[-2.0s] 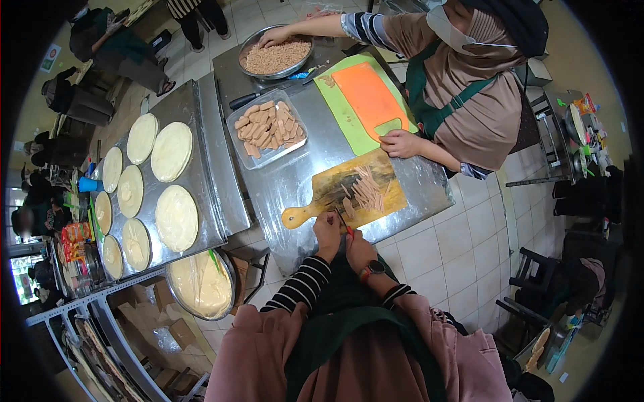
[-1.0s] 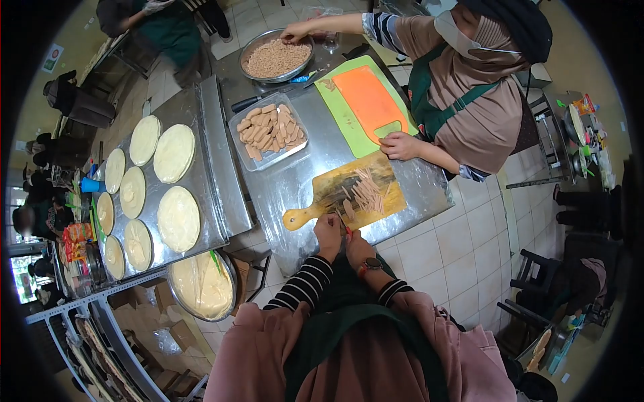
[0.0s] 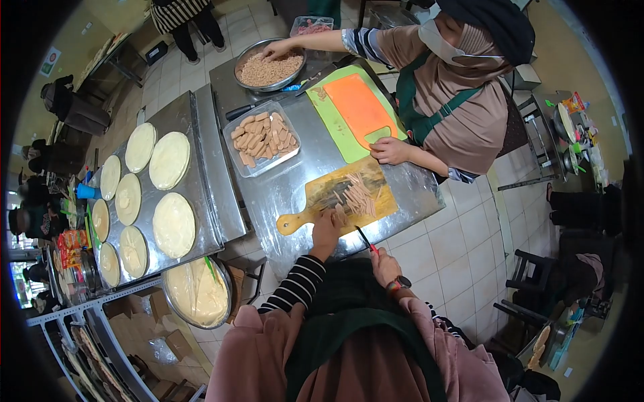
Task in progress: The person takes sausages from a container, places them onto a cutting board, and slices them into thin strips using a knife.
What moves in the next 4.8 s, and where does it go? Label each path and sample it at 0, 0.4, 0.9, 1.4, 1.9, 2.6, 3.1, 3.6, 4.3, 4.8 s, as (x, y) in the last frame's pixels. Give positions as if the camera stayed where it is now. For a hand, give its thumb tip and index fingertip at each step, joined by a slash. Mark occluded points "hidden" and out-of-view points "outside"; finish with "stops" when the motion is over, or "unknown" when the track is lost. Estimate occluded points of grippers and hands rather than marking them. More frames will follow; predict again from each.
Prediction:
red-handled knife: (366, 241) (359, 236) (352, 231) (364, 226) (358, 229) (352, 230) (348, 230) stops
sausage piece: (335, 214) (340, 214) (337, 215) (349, 207) hidden hidden hidden hidden hidden hidden
sausage piece: (341, 210) hidden hidden hidden (333, 222) stops
left hand: (336, 218)/(334, 212) (342, 219)/(332, 212) (331, 221)/(327, 218) (346, 212)/(329, 201) (318, 198)/(310, 192) (335, 220)/(329, 218) (336, 219)/(334, 221) stops
right hand: (373, 252)/(379, 256) (365, 247)/(370, 248) (358, 241)/(364, 244) (368, 238)/(373, 240) (365, 240)/(370, 244) (359, 240)/(365, 240) (354, 239)/(360, 240) (352, 236)/(357, 238) stops

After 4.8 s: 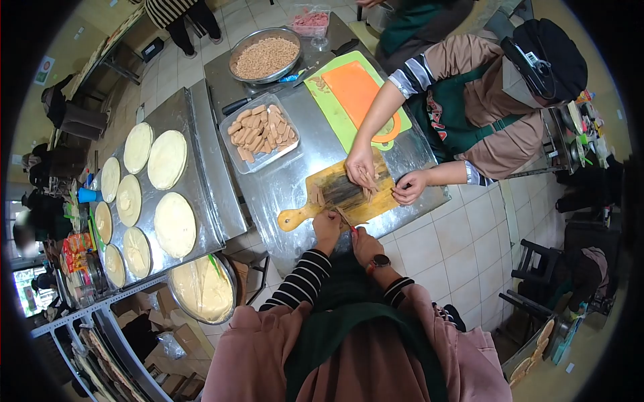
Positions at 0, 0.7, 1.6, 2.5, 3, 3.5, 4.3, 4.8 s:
red-handled knife: (349, 224) (370, 200) (361, 218) stops
sausage piece: (337, 215) (360, 195) hidden hidden hidden hidden hidden hidden
sausage piece: (318, 196) (318, 196) (315, 195) (351, 209) stops
left hand: (338, 215)/(338, 218) (356, 196)/(356, 197) (319, 195)/(309, 189) (351, 210)/(350, 211) stops
right hand: (354, 233)/(361, 235) (376, 207)/(384, 210) (369, 226)/(375, 231) (366, 227)/(372, 231) (367, 228)/(373, 228) (361, 234)/(370, 233) (368, 230)/(374, 230) (363, 230)/(369, 231)

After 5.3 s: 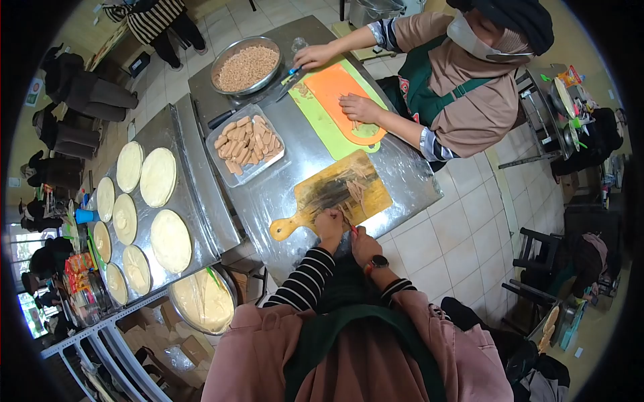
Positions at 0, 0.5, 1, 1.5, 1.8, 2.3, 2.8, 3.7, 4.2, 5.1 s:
red-handled knife: (350, 225) (364, 214) (377, 214) (378, 208) (383, 214) (374, 213) (352, 221) (348, 226) (345, 221) (347, 226)
sausage piece: (343, 214) (353, 205) (358, 199) hidden hidden hidden hidden hidden hidden hidden
sausage: hidden hidden hidden hidden hidden (228, 148) (331, 215) (336, 214) stops
left hand: (339, 213)/(339, 215) (346, 203)/(345, 206) (354, 202)/(354, 206) (318, 172)/(317, 173) (245, 146)/(243, 144) (234, 149)/(225, 145) (334, 213)/(326, 208) (336, 211)/(332, 215) stops
right hand: (352, 233)/(360, 233) (366, 225)/(374, 226) (384, 223)/(391, 222) (384, 217)/(391, 221) (388, 225)/(393, 228) (379, 222)/(384, 226) (357, 232)/(364, 231) (353, 235)/(359, 234) (348, 229)/(353, 230) (349, 236)/(356, 237)

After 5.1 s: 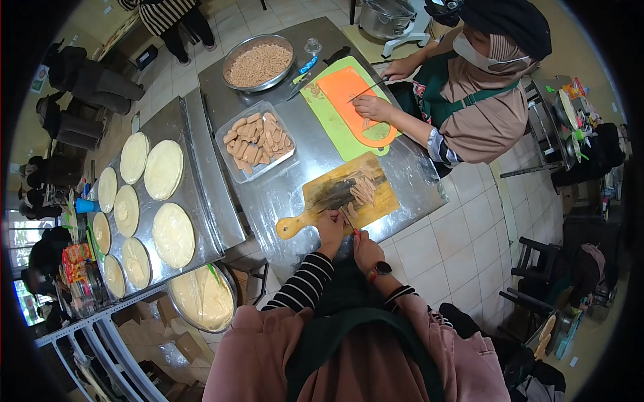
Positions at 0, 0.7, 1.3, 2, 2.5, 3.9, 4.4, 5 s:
red-handled knife: (354, 227) (351, 223) (352, 225) (350, 224) (349, 220) (374, 239) (355, 229) (354, 228)
right hand: (356, 237)/(363, 239) (352, 232)/(358, 233) (357, 237)/(363, 239) (354, 235)/(361, 238) (352, 230)/(357, 234) (381, 250)/(386, 253) (361, 240)/(366, 241) (358, 238)/(365, 239)

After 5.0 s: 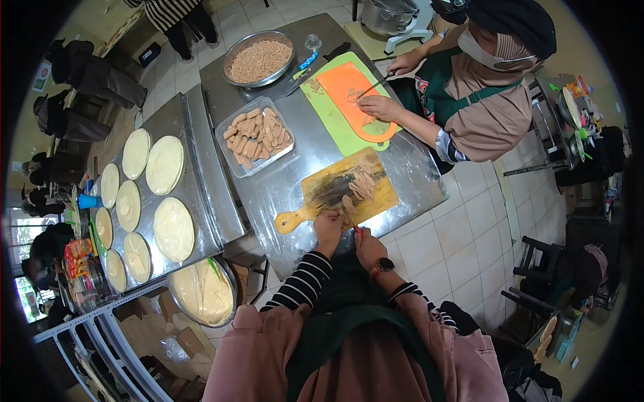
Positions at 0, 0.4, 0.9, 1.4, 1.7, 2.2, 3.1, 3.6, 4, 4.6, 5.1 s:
red-handled knife: (353, 223) (350, 225) (352, 226) (350, 226) (350, 225) (353, 226) (355, 226) (367, 212) (350, 220) stops
sausage: (340, 215) (339, 216) (340, 217) (340, 217) (340, 218) (341, 217) (348, 199) (333, 204) (332, 214) (339, 214) (341, 215)
left hand: (343, 215)/(338, 215) (341, 215)/(338, 217) (340, 214)/(339, 217) (339, 216)/(338, 217) (339, 215)/(339, 217) (338, 215)/(338, 217) (348, 201)/(349, 197) (333, 210)/(335, 207) (336, 224)/(328, 204) (340, 216)/(335, 211) (342, 212)/(337, 212)
right hand: (357, 234)/(364, 235) (355, 237)/(362, 237) (357, 237)/(364, 236) (357, 237)/(364, 238) (356, 236)/(363, 237) (359, 236)/(367, 235) (359, 233)/(368, 233) (371, 219)/(378, 222) (356, 229)/(363, 233) stops

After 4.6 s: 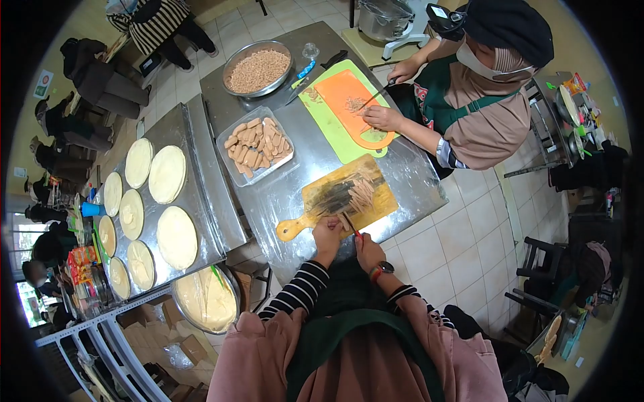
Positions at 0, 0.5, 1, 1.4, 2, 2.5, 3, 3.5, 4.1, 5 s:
red-handled knife: (353, 228) (353, 231) (350, 229) (355, 232) (350, 231) (359, 230) (370, 209) (380, 220) (377, 218) (356, 226)
sausage: (340, 221) (341, 222) (342, 222) (344, 222) (343, 222) (347, 218) (356, 198) hidden hidden hidden
sausage: hidden hidden hidden hidden hidden hidden hidden hidden (240, 151) (341, 219)
left hand: (341, 224)/(336, 219) (342, 219)/(338, 220) (341, 219)/(338, 221) (341, 220)/(338, 221) (340, 219)/(338, 220) (340, 218)/(339, 220) (358, 199)/(345, 190) (273, 151)/(270, 148) (256, 159)/(244, 154) (345, 221)/(339, 217)
right hand: (358, 237)/(364, 242) (356, 240)/(363, 241) (353, 239)/(359, 240) (359, 243)/(366, 244) (354, 239)/(359, 242) (364, 237)/(372, 239) (376, 218)/(385, 215) (388, 235)/(397, 228) (384, 232)/(393, 227) (361, 235)/(366, 235)

